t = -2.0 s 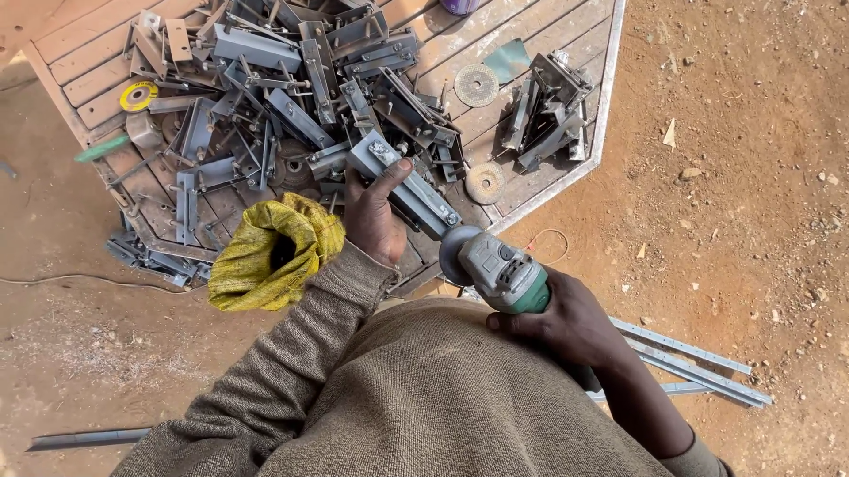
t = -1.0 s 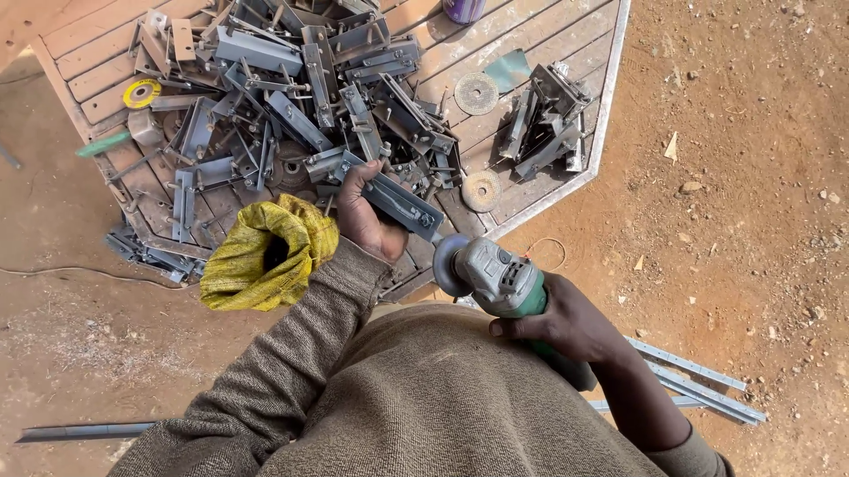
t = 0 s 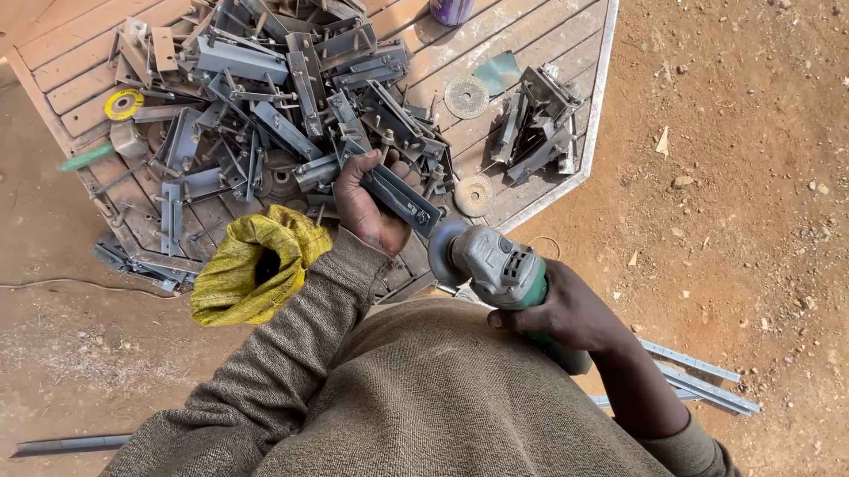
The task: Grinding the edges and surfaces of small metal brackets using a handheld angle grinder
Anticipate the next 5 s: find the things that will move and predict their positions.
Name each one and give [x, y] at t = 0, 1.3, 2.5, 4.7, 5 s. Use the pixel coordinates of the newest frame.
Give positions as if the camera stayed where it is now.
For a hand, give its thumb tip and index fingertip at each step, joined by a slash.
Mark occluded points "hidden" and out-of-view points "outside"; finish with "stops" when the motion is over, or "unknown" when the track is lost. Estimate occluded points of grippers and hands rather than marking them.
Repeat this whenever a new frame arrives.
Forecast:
green and grey angle grinder: [504, 272] [499, 277] [86, 311] hidden [61, 296]
grey metal bracket with bolts: [397, 195] [351, 252] outside hidden hidden
left hand: [378, 156]/[389, 155] [343, 249]/[325, 227] outside [134, 283]/[142, 282] [125, 317]/[130, 315]
right hand: [489, 321]/[489, 284] [498, 327]/[504, 310] [75, 339]/[94, 318] unknown

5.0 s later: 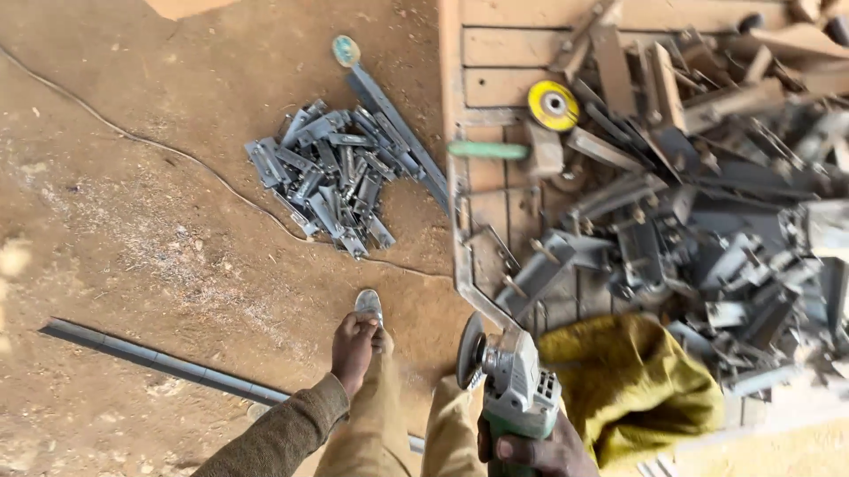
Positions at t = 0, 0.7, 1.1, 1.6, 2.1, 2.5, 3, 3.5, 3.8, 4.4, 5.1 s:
green and grey angle grinder: [517, 395] outside outside outside outside outside outside outside outside outside outside
grey metal bracket with bolts: [671, 272] [671, 272] [671, 272] [650, 290] [640, 283] [635, 282] outside outside outside outside outside
left hand: [374, 321]/[378, 319] [590, 356]/[593, 349] [631, 302]/[588, 255] [614, 292]/[615, 309] [625, 284]/[605, 269] [612, 281]/[606, 280] outside outside outside outside outside
right hand: [499, 451]/[485, 432] outside outside outside outside outside outside outside outside outside outside

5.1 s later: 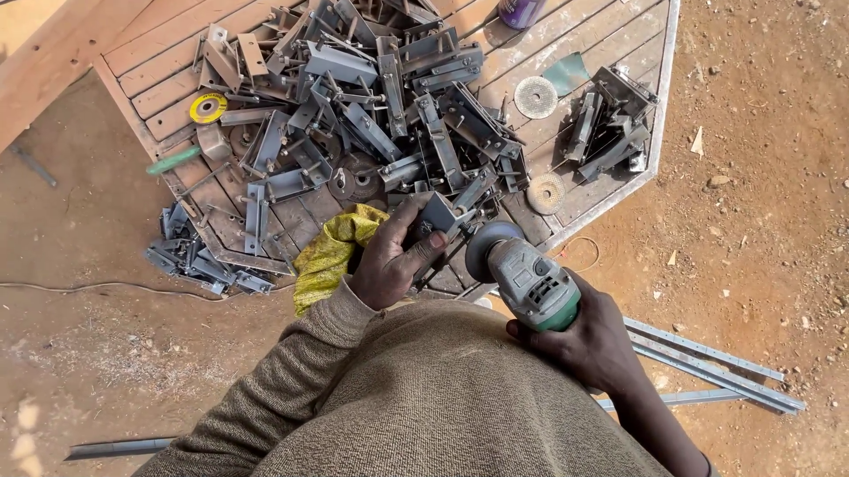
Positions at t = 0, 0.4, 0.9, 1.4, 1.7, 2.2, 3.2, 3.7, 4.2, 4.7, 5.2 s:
grey metal bracket with bolts: [436, 228] [434, 214] [439, 215] [445, 217] [446, 211] [431, 181] [428, 208] [432, 216] [435, 224] [433, 223] [436, 231]
left hand: [443, 234]/[444, 202] [445, 227]/[443, 187] [449, 230]/[447, 186] [451, 236]/[455, 197] [455, 229]/[457, 196] [429, 191]/[431, 163] [430, 222]/[434, 184] [432, 228]/[442, 192] [426, 233]/[445, 203] [423, 236]/[440, 204] [425, 238]/[448, 214]
right hand: [511, 329]/[527, 285] [514, 331]/[531, 290] [508, 331]/[526, 289] [508, 331]/[524, 295] [503, 326]/[519, 288] [501, 317]/[526, 286] [518, 331]/[523, 295] [512, 348]/[509, 306] [515, 352]/[513, 303] [506, 356]/[504, 310] [519, 356]/[521, 306]

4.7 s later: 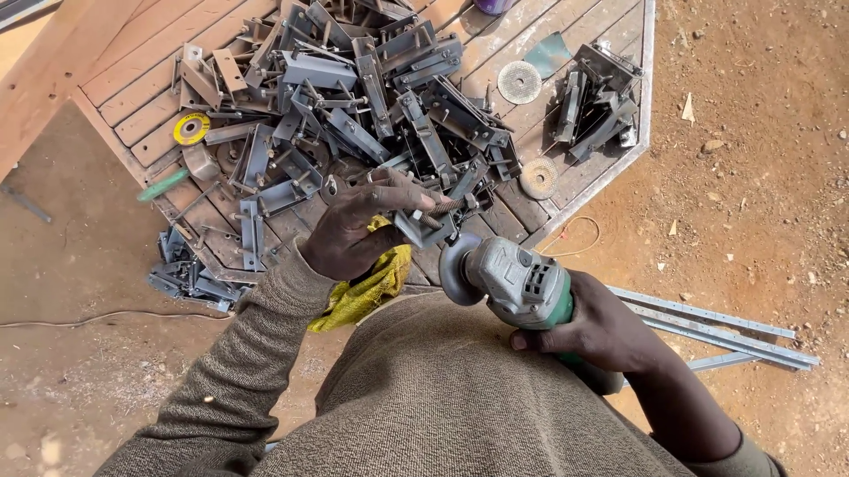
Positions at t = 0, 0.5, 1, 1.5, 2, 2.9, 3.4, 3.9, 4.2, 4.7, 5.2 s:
green and grey angle grinder: [525, 285] [544, 285] [535, 287] [533, 277] [518, 278] [512, 277] [514, 280] [514, 281] [511, 281] [515, 273] [519, 268]
grey metal bracket with bolts: [426, 224] [428, 232] [424, 225] [400, 209] [402, 226] [405, 228] [405, 227] [404, 228] [401, 223] [394, 214] [400, 211]
left hand: [417, 237]/[431, 204] [418, 240]/[439, 214] [422, 239]/[433, 208] [386, 171]/[387, 172] [382, 189]/[368, 196] [401, 186]/[382, 190] [391, 186]/[371, 192] [395, 189]/[375, 193] [398, 181]/[380, 184] [392, 176]/[385, 177] [391, 207]/[385, 200]
right hand: [512, 349]/[506, 303] [525, 347]/[523, 297] [522, 361]/[519, 314] [511, 332]/[526, 292] [507, 330]/[535, 290] [491, 319]/[533, 284] [496, 321]/[537, 288] [495, 321]/[534, 285] [494, 321]/[530, 284] [495, 312]/[534, 284] [498, 309]/[538, 284]

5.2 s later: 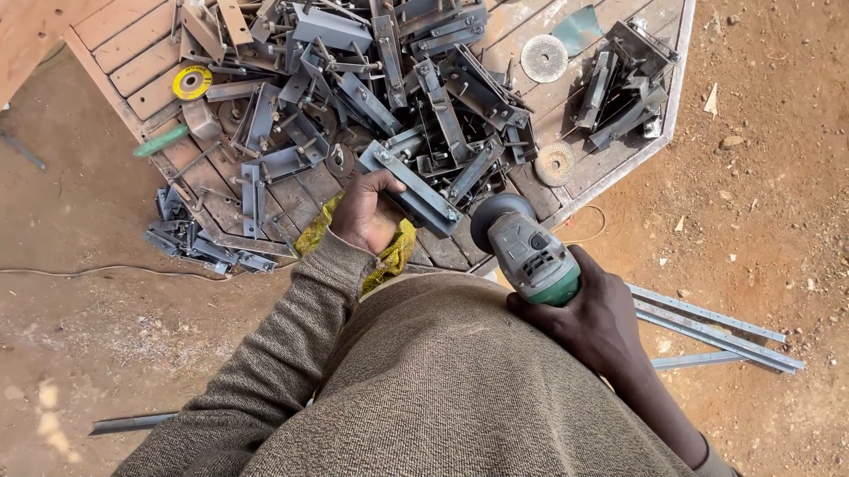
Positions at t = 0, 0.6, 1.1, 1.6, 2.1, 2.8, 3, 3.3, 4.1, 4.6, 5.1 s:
green and grey angle grinder: [533, 261] [545, 250] [553, 255] [568, 255] [573, 251] [567, 250] [567, 249] [565, 249] [562, 249] [547, 256] [559, 247]
grey metal bracket with bolts: [411, 189] [415, 158] [425, 169] [440, 182] [433, 187] [406, 198] [409, 208] [419, 220] [436, 210] [439, 216] [423, 194]
left hand: [403, 185]/[396, 176] [335, 146]/[403, 132] [393, 195]/[396, 155] [439, 228]/[447, 146] [432, 176]/[427, 139] [405, 146]/[403, 142] [404, 172]/[405, 166] [389, 171]/[411, 168] [439, 177]/[444, 186] [450, 188]/[457, 193] [426, 166]/[434, 169]
right hand: [508, 301]/[551, 279] [514, 298]/[554, 271] [522, 304]/[557, 273] [529, 291]/[568, 273] [535, 289]/[574, 276] [532, 287]/[567, 269] [533, 288]/[568, 270] [533, 292]/[567, 272] [526, 294]/[542, 263] [515, 303]/[527, 263] [526, 297]/[537, 260]

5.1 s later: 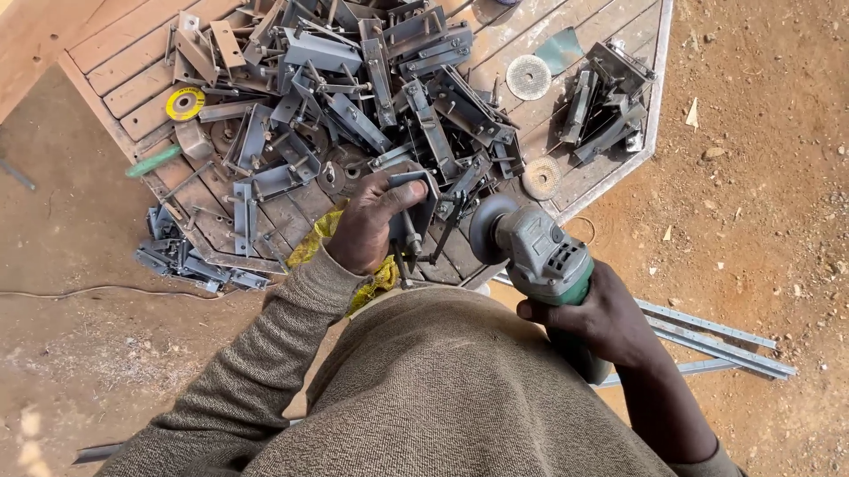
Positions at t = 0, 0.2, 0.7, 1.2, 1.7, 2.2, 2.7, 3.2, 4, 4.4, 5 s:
green and grey angle grinder: [545, 261] [545, 257] [552, 246] [525, 243] [519, 245] [538, 242] [537, 254] [550, 247] [532, 263] [537, 261] [522, 249]
grey metal bracket with bolts: [413, 212] [424, 217] [415, 210] [406, 192] [405, 202] [398, 214] [404, 221] [413, 185] [437, 181] [442, 183] [442, 185]
left hand: [414, 185]/[422, 188] [431, 191]/[439, 190] [418, 173]/[438, 179] [408, 155]/[427, 161] [394, 127]/[401, 147] [385, 197]/[379, 188] [407, 223]/[394, 222] [399, 206]/[393, 201] [447, 223]/[442, 219] [454, 228]/[447, 228] [436, 233]/[443, 216]
right hand: [515, 310]/[525, 274] [509, 305]/[516, 269] [527, 309]/[529, 286] [505, 284]/[507, 259] [494, 293]/[504, 267] [503, 289]/[517, 280] [513, 301]/[524, 285] [523, 296]/[526, 279] [511, 308]/[509, 276] [517, 311]/[521, 287] [490, 296]/[528, 266]

